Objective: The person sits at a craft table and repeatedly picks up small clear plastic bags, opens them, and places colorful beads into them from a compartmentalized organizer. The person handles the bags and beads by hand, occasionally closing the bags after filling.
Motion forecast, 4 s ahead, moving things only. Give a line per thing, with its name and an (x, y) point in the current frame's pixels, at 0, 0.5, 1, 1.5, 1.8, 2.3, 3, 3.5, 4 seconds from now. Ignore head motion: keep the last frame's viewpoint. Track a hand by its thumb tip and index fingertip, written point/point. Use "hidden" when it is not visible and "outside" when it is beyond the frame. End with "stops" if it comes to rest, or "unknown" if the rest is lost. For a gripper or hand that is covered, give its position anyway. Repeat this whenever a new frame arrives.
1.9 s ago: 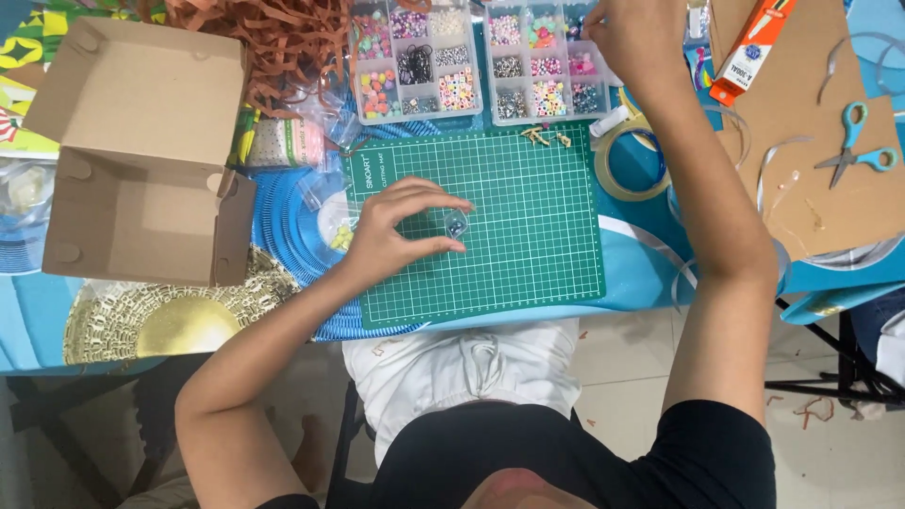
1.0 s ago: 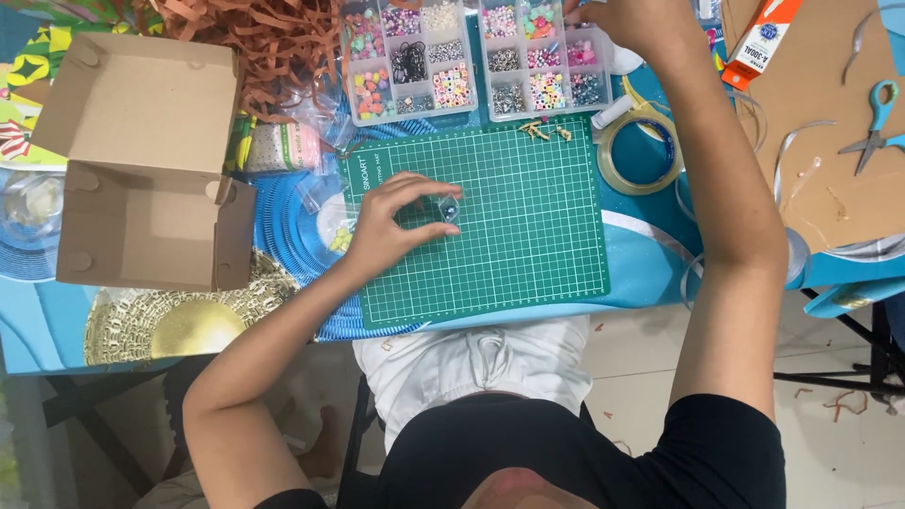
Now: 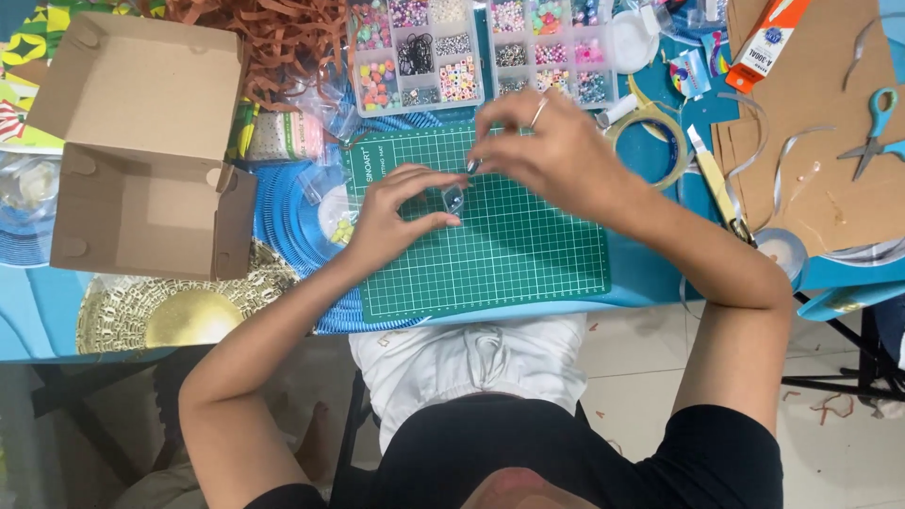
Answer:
small clear bag of blue beads: (454, 198) (446, 208) (442, 225) (453, 226) (448, 219) (449, 203) (388, 190) (334, 168) (313, 176)
left hand: (461, 225)/(461, 181) (448, 204)/(459, 182) (451, 213)/(469, 208) (454, 219)/(470, 207) (447, 215)/(460, 200) (438, 191)/(438, 191) (309, 113)/(338, 128) (315, 169)/(322, 177) (341, 208)/(322, 198)
right hand: (478, 157)/(477, 147) (455, 194)/(454, 197) (456, 197)/(438, 191) (464, 199)/(443, 179) (458, 198)/(444, 178) (452, 184)/(443, 172) (385, 172)/(397, 191) (358, 169)/(348, 164) (346, 170)/(347, 168)

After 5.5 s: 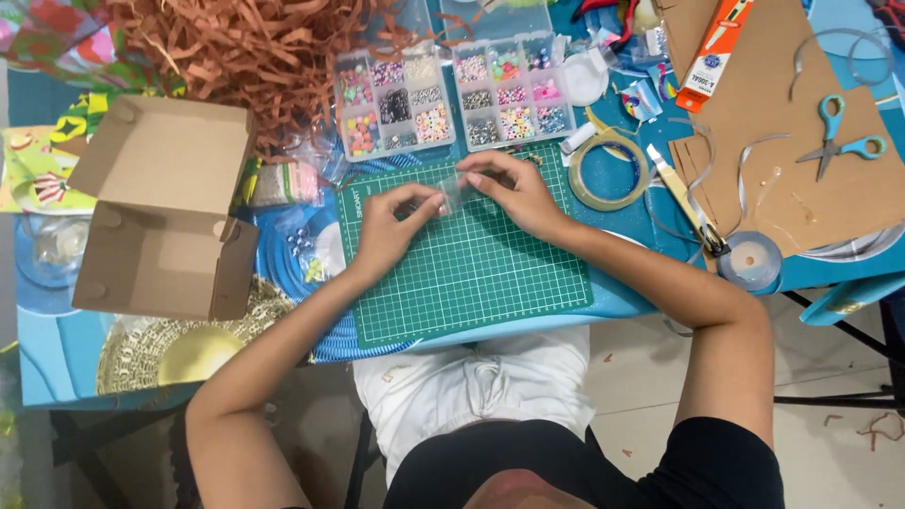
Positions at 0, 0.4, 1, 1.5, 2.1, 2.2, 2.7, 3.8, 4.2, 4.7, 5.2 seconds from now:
small clear bag for mint green beads: (451, 191) (450, 219) (450, 230) (457, 238) (458, 234) (458, 234) (448, 227) (431, 211) (424, 207) (424, 213) (427, 215)
mint green bead: hidden hidden hidden hidden hidden hidden hidden hidden (470, 80) (420, 203) hidden
left hand: (443, 200)/(444, 197) (450, 218)/(441, 225) (458, 225)/(448, 238) (460, 239)/(448, 246) (460, 246)/(462, 215) (459, 245)/(461, 216) (454, 240)/(450, 209) (444, 228)/(436, 188) (436, 225)/(428, 186) (437, 227)/(424, 188) (438, 229)/(433, 195)
right hand: (466, 180)/(458, 161) (451, 235)/(456, 232) (448, 236)/(451, 241) (456, 238)/(458, 249) (461, 234)/(460, 243) (460, 234)/(460, 243) (481, 238)/(458, 222) (504, 66)/(504, 68) (473, 80)/(468, 79) (425, 200)/(415, 203) (501, 42)/(507, 46)

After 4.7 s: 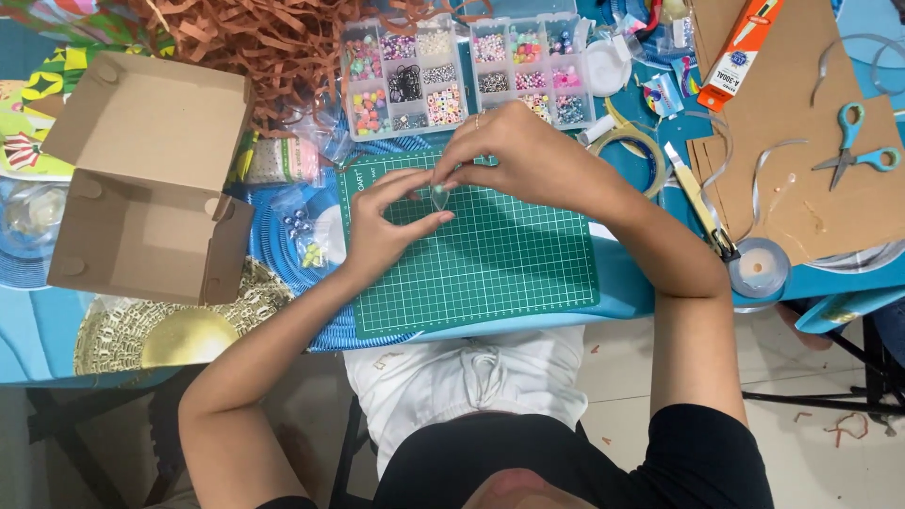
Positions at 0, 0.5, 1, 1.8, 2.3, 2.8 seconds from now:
right hand: (444, 185)/(433, 188) (528, 16)/(534, 21) (526, 20)/(534, 23) (450, 189)/(418, 183) (523, 32)/(528, 40) (512, 38)/(519, 40)

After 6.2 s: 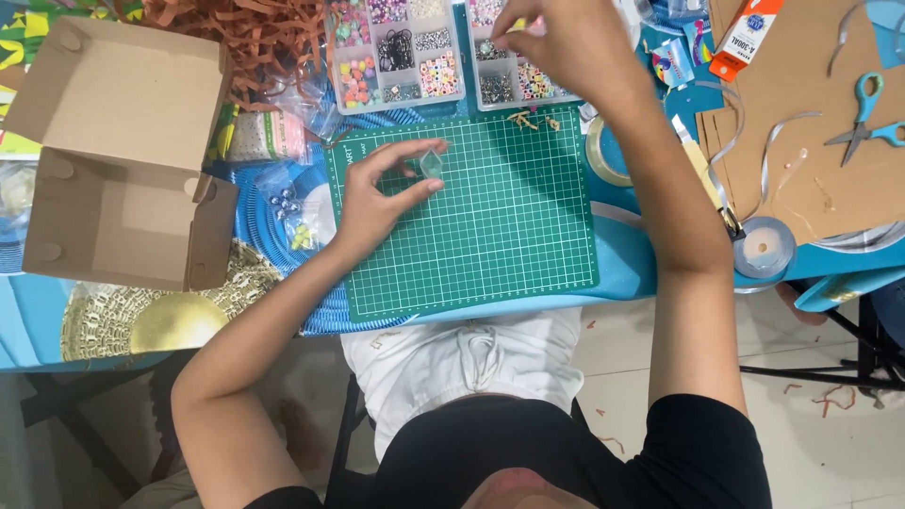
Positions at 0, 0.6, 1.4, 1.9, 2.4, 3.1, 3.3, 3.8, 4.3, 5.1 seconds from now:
small clear bag for mint green beads: (430, 165) (432, 165) (432, 165) (433, 166) (430, 159) (435, 165) (433, 163) (430, 159) (432, 159) (448, 177)
mint green bead: hidden hidden hidden hidden hidden hidden hidden (345, 20) (430, 156) hidden
left hand: (442, 180)/(439, 142) (444, 183)/(441, 142) (443, 182)/(442, 145) (448, 182)/(442, 143) (442, 176)/(436, 138) (447, 183)/(442, 143) (445, 180)/(442, 143) (443, 176)/(437, 135) (443, 175)/(433, 133) (445, 172)/(457, 166)
right hand: (501, 33)/(503, 34) (473, 49)/(477, 51) unknown

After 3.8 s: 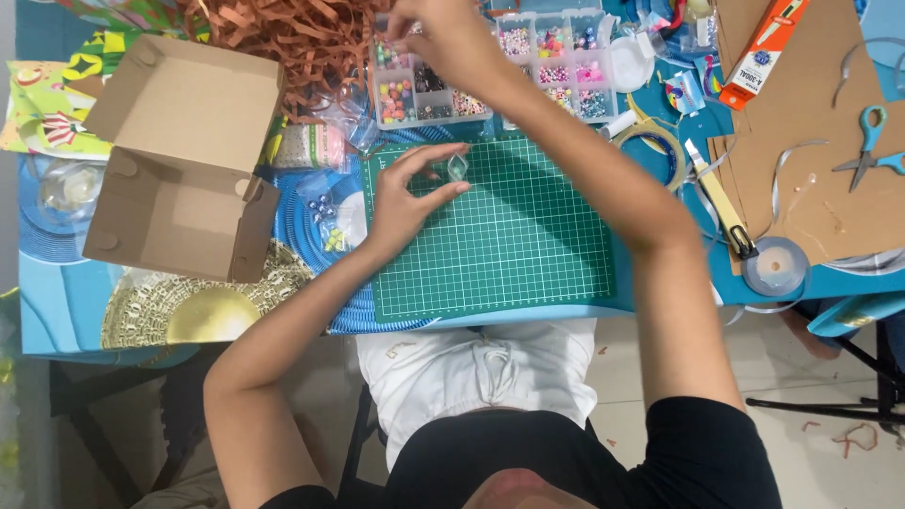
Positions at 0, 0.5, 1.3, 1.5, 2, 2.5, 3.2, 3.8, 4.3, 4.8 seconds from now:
small clear bag for mint green beads: (457, 168) (457, 169) (472, 185) (472, 193) (474, 199) (480, 199) (476, 205) (490, 207) (378, 206) (355, 201)
mint green bead: (385, 45) (458, 164) hidden hidden hidden hidden hidden hidden hidden hidden
left hand: (468, 184)/(464, 147) (467, 184)/(459, 146) (470, 181)/(480, 176) (471, 184)/(484, 180) (473, 194)/(479, 190) (482, 206)/(484, 202) (473, 193)/(479, 195) (477, 194)/(488, 197) (363, 190)/(379, 176) (337, 165)/(338, 159)
right hand: (395, 42)/(393, 44) (466, 156)/(451, 153) (475, 164)/(479, 161) (473, 170)/(477, 169) (470, 179)/(474, 174) (475, 179)/(481, 176) (486, 190)/(493, 197) (495, 186)/(498, 190) (501, 155)/(485, 157) (502, 160)/(496, 162)

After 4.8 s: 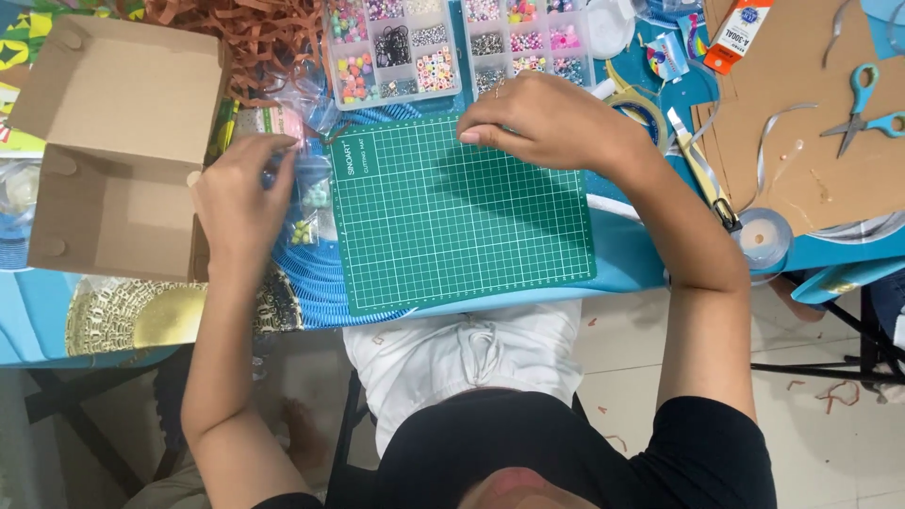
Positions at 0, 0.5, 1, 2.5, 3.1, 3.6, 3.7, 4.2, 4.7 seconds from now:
small empty clear plastic bag: hidden (293, 90) (432, 169) (427, 169) (424, 188) (435, 194) (433, 196) (432, 195) (440, 192)
left hand: (291, 149)/(292, 142) (308, 101)/(303, 95) (422, 161)/(428, 160) (446, 176)/(429, 143) (442, 195)/(433, 172) (447, 203)/(441, 174) stops
right hand: (466, 137)/(463, 139) (483, 129)/(482, 130) (453, 161)/(450, 166) (462, 163)/(448, 169) (460, 183)/(439, 187) (467, 190)/(458, 193) (468, 193)/(454, 199) (467, 193)/(450, 191) (460, 189)/(452, 180)

